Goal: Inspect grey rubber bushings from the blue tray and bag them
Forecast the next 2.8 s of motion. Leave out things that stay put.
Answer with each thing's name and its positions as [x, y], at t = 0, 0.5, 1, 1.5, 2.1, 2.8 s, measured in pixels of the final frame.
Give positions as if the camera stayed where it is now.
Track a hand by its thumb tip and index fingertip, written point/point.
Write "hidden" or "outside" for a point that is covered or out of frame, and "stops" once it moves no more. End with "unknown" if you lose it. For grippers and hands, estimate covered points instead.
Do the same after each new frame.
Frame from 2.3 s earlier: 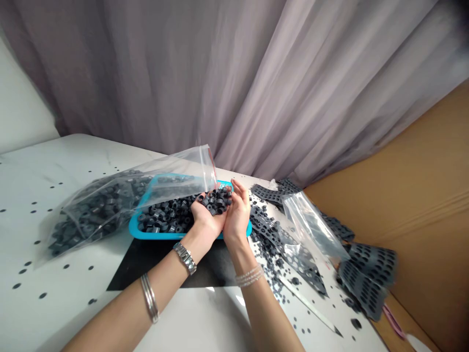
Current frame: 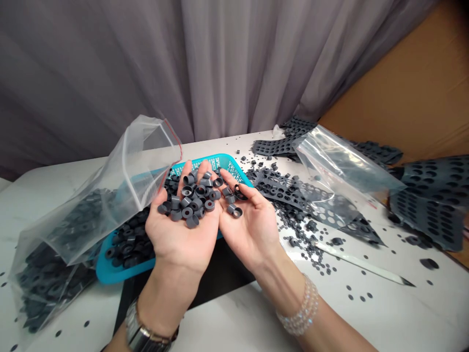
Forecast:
left hand: [168, 186]/[181, 165] [168, 188]/[187, 164] [176, 187]/[197, 165] [177, 186]/[196, 165] [176, 189]/[196, 168] [167, 187]/[178, 168]
right hand: [239, 184]/[226, 167] [243, 185]/[229, 167] [225, 184]/[229, 167] [239, 191]/[230, 170] [230, 184]/[228, 173] [229, 184]/[219, 171]

